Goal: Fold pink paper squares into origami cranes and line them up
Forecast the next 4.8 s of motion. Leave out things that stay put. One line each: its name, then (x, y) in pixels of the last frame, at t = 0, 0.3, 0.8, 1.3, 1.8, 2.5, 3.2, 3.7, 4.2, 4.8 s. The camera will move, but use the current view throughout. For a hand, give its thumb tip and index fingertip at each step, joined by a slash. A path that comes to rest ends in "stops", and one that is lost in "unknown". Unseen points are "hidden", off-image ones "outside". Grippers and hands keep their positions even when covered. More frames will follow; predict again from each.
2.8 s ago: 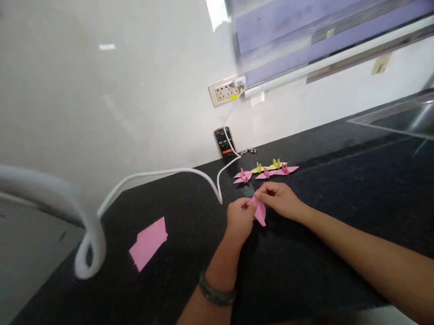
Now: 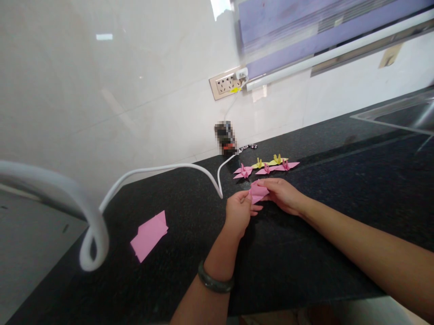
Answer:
right hand: (260, 185)/(253, 186) (260, 183)/(252, 182) (259, 189)/(256, 190) (257, 190)/(255, 191) (260, 185)/(258, 187) (259, 189)/(257, 193) (259, 190)/(255, 190) (266, 177)/(255, 184) (261, 184)/(260, 193) (261, 183)/(260, 194)

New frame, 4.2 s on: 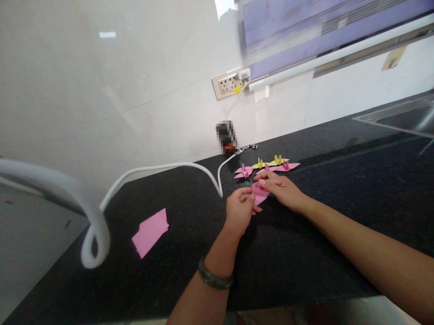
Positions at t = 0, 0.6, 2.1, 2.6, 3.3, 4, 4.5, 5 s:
partly folded pink paper crane: (260, 193) (257, 195) (262, 199) (252, 194) (255, 195) (245, 191) (250, 192) (252, 192)
left hand: (257, 195)/(254, 190) (253, 196)/(253, 186) (258, 196)/(256, 191) (249, 191)/(247, 187) (256, 196)/(254, 193) (248, 190)/(244, 189) (251, 191)/(245, 187) (253, 194)/(248, 186)
right hand: (261, 184)/(260, 193) (262, 183)/(260, 194) (259, 187)/(258, 192) (258, 189)/(258, 193) (258, 190)/(257, 192) (255, 196)/(257, 200) (258, 192)/(255, 193) (261, 187)/(255, 187)

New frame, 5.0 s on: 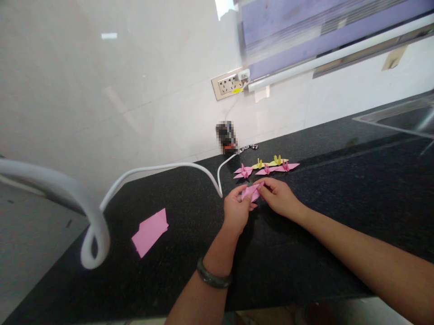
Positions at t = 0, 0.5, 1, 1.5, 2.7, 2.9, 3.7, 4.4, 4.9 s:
partly folded pink paper crane: (251, 192) (251, 191) (251, 194) (252, 193) (250, 193) (249, 194) (259, 193) (256, 201) (256, 202)
left hand: (252, 194)/(247, 186) (251, 194)/(246, 186) (254, 196)/(250, 185) (253, 194)/(248, 185) (258, 196)/(258, 199) (256, 196)/(259, 200) (256, 195)/(248, 187) (258, 196)/(258, 195) (258, 197)/(259, 197)
right hand: (260, 187)/(254, 187) (262, 183)/(255, 185) (256, 190)/(255, 192) (258, 186)/(264, 190) (256, 191)/(261, 196) (257, 190)/(261, 196) (260, 185)/(265, 192) (257, 186)/(257, 191) (257, 192)/(256, 194)

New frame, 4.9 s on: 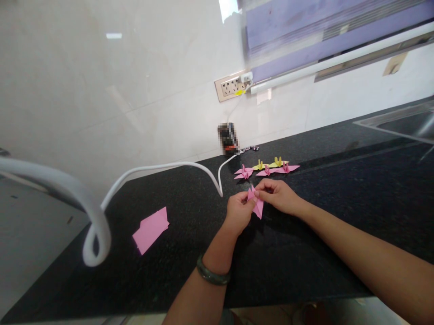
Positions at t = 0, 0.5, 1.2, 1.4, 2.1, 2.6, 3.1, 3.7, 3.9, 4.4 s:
left hand: (258, 198)/(259, 198) (255, 198)/(258, 199) (258, 201)/(260, 201) (259, 200)/(261, 204) (259, 203)/(260, 206) (260, 202)/(258, 208) (262, 203)/(263, 206) (259, 197)/(261, 203) (257, 196)/(259, 201) (254, 195)/(256, 204)

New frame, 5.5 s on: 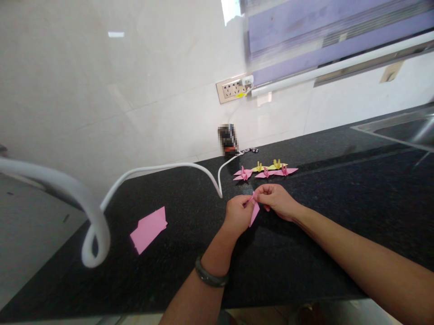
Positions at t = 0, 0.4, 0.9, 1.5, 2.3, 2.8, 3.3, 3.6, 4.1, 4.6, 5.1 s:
partly folded pink paper crane: (254, 210) (254, 210) (254, 210) (245, 198) (256, 196) (256, 199) (255, 203) (251, 197) (247, 196) (250, 193) (252, 190)
left hand: (256, 201)/(259, 203) (255, 200)/(258, 202) (256, 201)/(257, 207) (243, 190)/(247, 193) (251, 194)/(250, 190) (254, 196)/(255, 190) (258, 202)/(255, 197) (255, 199)/(253, 195) (242, 189)/(245, 193) (246, 191)/(250, 191) (248, 192)/(242, 183)

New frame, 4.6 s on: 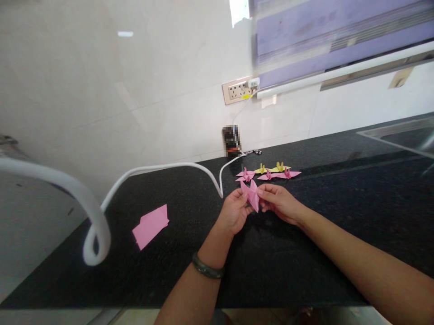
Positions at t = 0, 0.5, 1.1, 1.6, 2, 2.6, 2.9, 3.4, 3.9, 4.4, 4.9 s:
left hand: (248, 193)/(252, 193) (250, 194)/(244, 185) (249, 194)/(254, 194) (252, 195)/(255, 197) (256, 200)/(253, 193) (254, 195)/(252, 189) (256, 196)/(256, 195) (256, 198)/(256, 199) (253, 195)/(252, 197) (248, 192)/(247, 191) (252, 194)/(256, 199)
right hand: (259, 193)/(258, 197) (258, 194)/(258, 199) (259, 193)/(256, 192) (258, 194)/(257, 196) (258, 194)/(259, 196) (258, 194)/(255, 194) (258, 194)/(256, 194) (259, 193)/(256, 195) (258, 199)/(258, 204) (256, 204)/(261, 211) (258, 201)/(261, 210)

